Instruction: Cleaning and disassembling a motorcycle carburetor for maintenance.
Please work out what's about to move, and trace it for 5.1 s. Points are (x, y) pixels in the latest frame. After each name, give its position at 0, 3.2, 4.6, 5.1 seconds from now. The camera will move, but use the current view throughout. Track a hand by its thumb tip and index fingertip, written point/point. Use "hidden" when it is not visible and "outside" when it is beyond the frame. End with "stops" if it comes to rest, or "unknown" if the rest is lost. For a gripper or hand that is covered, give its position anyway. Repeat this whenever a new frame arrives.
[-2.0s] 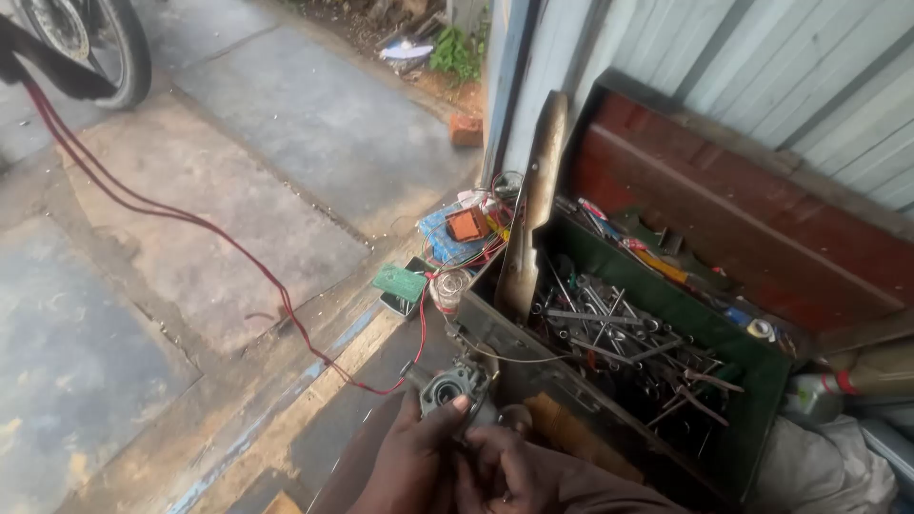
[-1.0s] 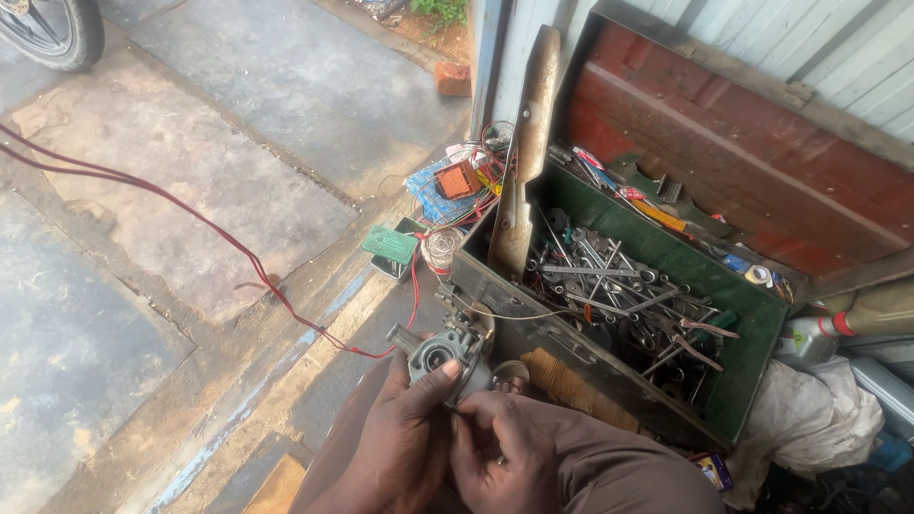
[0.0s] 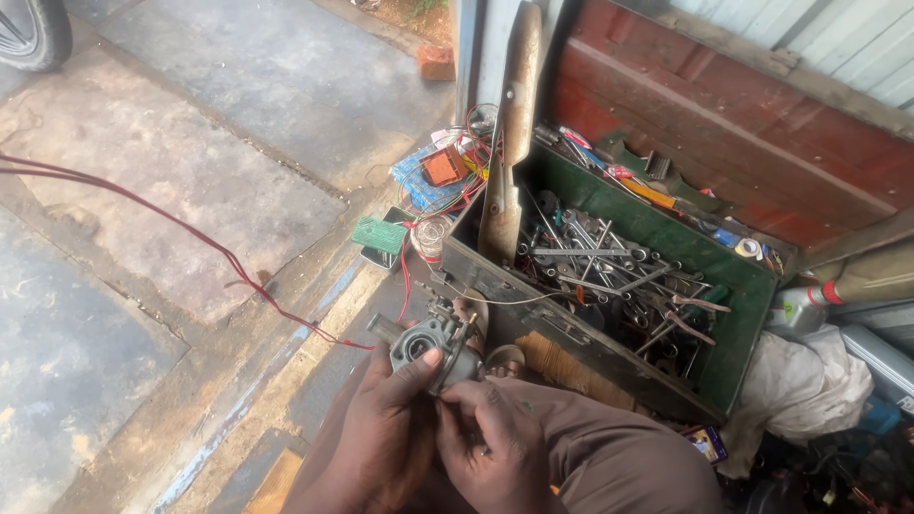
grey metal carburetor body: (426, 346) (365, 372) (372, 383) (383, 392)
silver carburetor float bowl: (463, 368) (386, 434) (393, 444) (401, 452)
left hand: (431, 354)/(428, 329) (331, 344)/(410, 347) (339, 348)/(421, 354) (344, 353)/(428, 359)

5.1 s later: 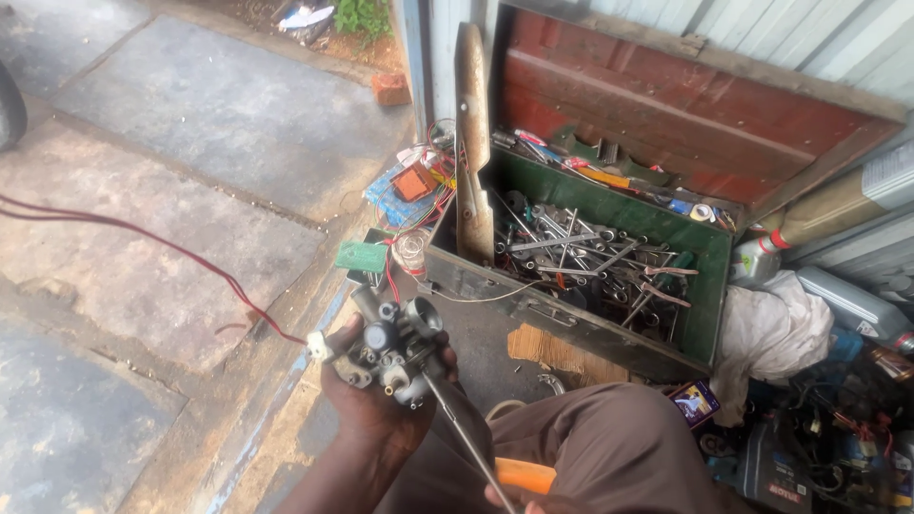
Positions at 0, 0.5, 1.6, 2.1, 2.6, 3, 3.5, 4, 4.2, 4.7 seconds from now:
grey metal carburetor body: (388, 343) (379, 338) (422, 360) (437, 328) (437, 268) (469, 252) (494, 235) (494, 238) (493, 234) (433, 192)
green-handled screwdriver: hidden (474, 466) (495, 493) (505, 486) (539, 358) (564, 268) (572, 256) (568, 261) (562, 263) (537, 247)
silver carburetor float bowl: (411, 387) hidden (439, 409) (452, 351) (464, 299) (488, 288) (514, 265) (516, 263) (508, 260) (449, 224)
left hand: (352, 315)/(421, 311) (338, 313)/(400, 301) (374, 331)/(420, 312) (399, 334)/(437, 320) (407, 252)/(444, 233) (449, 243)/(483, 235) (460, 233)/(491, 226) (463, 234)/(486, 226) (461, 221)/(479, 217) (407, 176)/(454, 167)

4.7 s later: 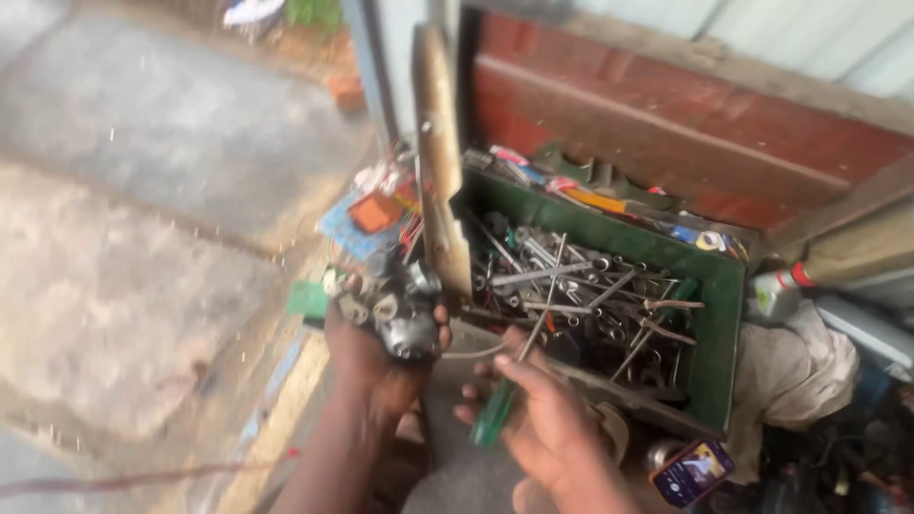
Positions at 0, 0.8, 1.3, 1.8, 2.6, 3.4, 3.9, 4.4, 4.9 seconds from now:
grey metal carburetor body: (388, 296) (346, 285) (343, 285) (341, 283) (394, 287) (446, 304) (457, 311) (439, 305) (487, 336)
green-handled screwdriver: (524, 350) (465, 390) (466, 389) (467, 390) (479, 432) (505, 469) (495, 475) (543, 466) (562, 415)
silver carburetor float bowl: (410, 337) (381, 316) (379, 317) (376, 315) (418, 325) (455, 348) (470, 356) (459, 346) (505, 377)
left hand: (354, 276)/(414, 261) (312, 282)/(365, 257) (309, 282)/(365, 256) (307, 284)/(363, 254) (346, 277)/(394, 261) (399, 278)/(436, 277) (421, 293)/(471, 295) (402, 292)/(465, 291) (446, 323)/(484, 315)
right hand: (496, 365)/(493, 364) (488, 431)/(487, 390) (492, 426)/(487, 392) (497, 428)/(483, 394) (493, 455)/(455, 441) (496, 443)/(485, 449) (499, 425)/(492, 421) (484, 416)/(483, 402) (518, 364)/(522, 364)

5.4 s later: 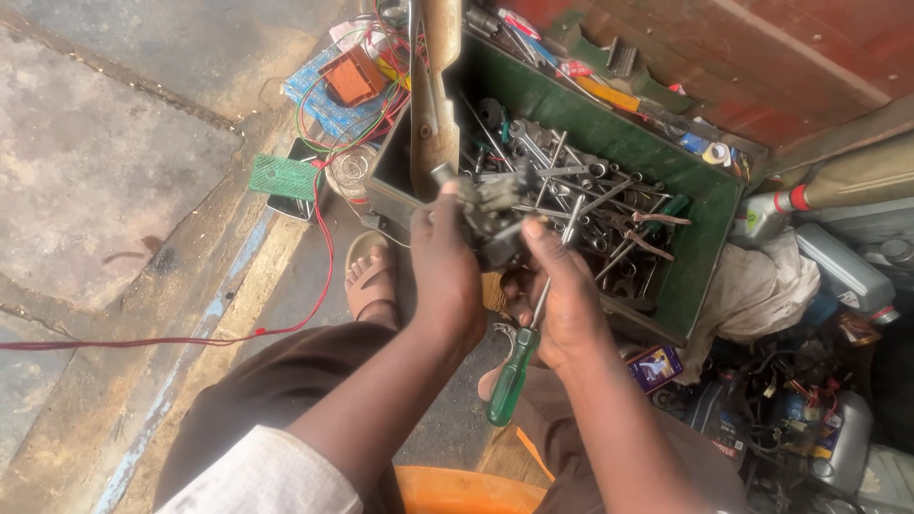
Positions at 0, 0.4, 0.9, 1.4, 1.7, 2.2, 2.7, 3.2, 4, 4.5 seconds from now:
grey metal carburetor body: (486, 204) (460, 187) (437, 160) (403, 189) (406, 198) (419, 174) (372, 158) (323, 146) (360, 155) (462, 202)
green-handled screwdriver: (537, 314) (540, 307) (511, 348) (497, 345) (490, 344) (503, 361) (554, 198) (547, 253) (480, 246) (518, 236)
silver carburetor float bowl: (503, 248) (506, 254) (476, 325) (474, 326) (473, 326) (469, 325) (448, 328) stops
left hand: (440, 192)/(462, 200) (415, 170)/(454, 165) (396, 136)/(463, 118) (354, 168)/(390, 161) (368, 172)/(404, 164) (367, 142)/(445, 143) (314, 107)/(397, 83) (277, 124)/(340, 95) (307, 114)/(352, 104) (415, 156)/(443, 156)
right hand: (536, 233)/(517, 242) (538, 228)/(520, 241) (485, 315)/(485, 319) (478, 309)/(478, 312) (478, 319)/(478, 318) (480, 321)/(480, 333) (593, 181)/(551, 184) (531, 229)/(505, 212) (455, 242)/(455, 214) (476, 252)/(485, 232)

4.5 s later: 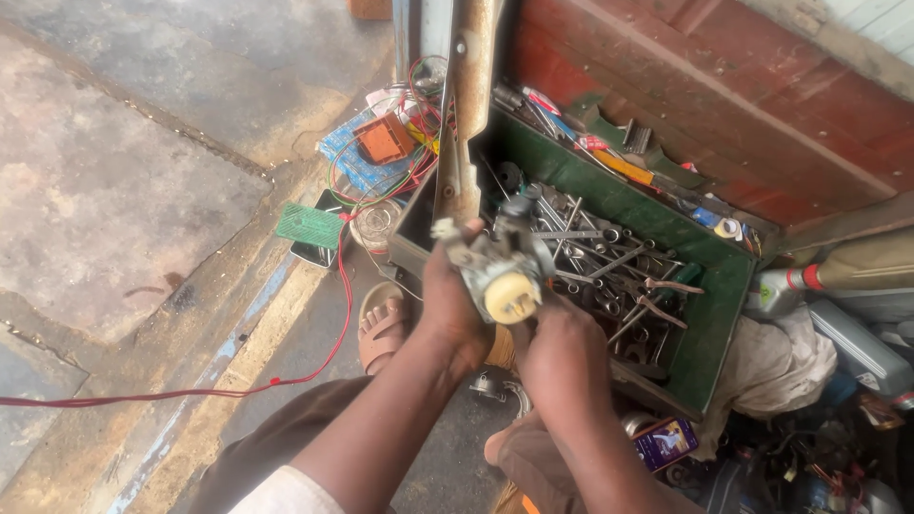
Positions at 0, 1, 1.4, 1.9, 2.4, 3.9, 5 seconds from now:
grey metal carburetor body: (503, 271) (405, 207) (401, 208) (402, 203) (332, 172) stops
green-handled screwdriver: (560, 311) (661, 298) (599, 289) (589, 285) (472, 314) (466, 320) (460, 314)
left hand: (464, 228)/(487, 228) (374, 177)/(432, 176) (363, 186)/(417, 172) (359, 186)/(411, 173) (291, 147)/(313, 137) (285, 147)/(308, 140) (275, 141)/(298, 139)
right hand: (512, 318)/(521, 300) (681, 303)/(746, 276) (606, 290)/(722, 315) (603, 276)/(697, 296) (510, 356)/(486, 332) (478, 350)/(460, 307) (471, 342)/(459, 298)

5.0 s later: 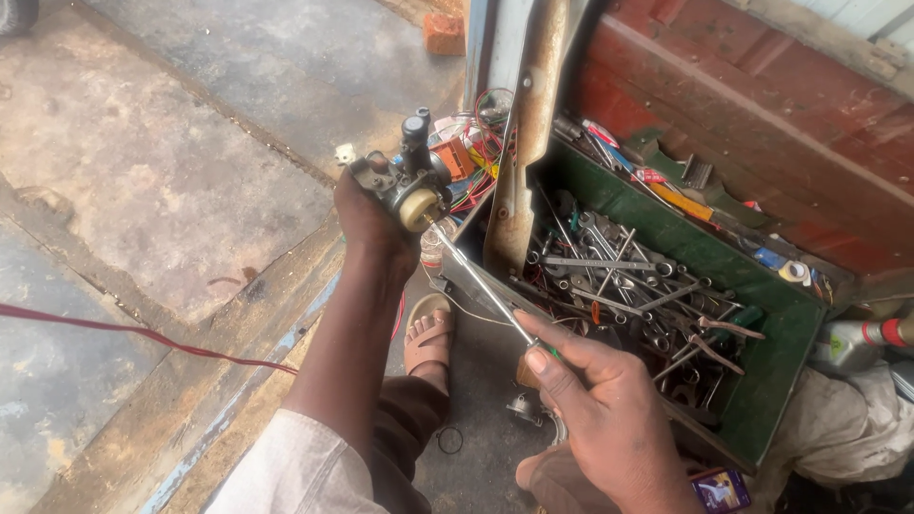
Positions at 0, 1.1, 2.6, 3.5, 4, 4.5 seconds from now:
grey metal carburetor body: (407, 188) (416, 188) (464, 223) (454, 219) (501, 251) (537, 290)
green-handled screwdriver: (521, 331) (528, 330) (604, 312) (598, 285) (665, 344) (619, 322)
left hand: (365, 161)/(384, 160) (372, 161)/(388, 157) (412, 197)/(438, 193) (405, 198)/(434, 197) (454, 219)/(490, 211) (507, 274)/(518, 265)
right hand: (531, 359)/(520, 316) (543, 356)/(527, 323) (677, 312)/(702, 282) (648, 307)/(676, 259) (665, 290)/(669, 282) (575, 304)/(581, 300)

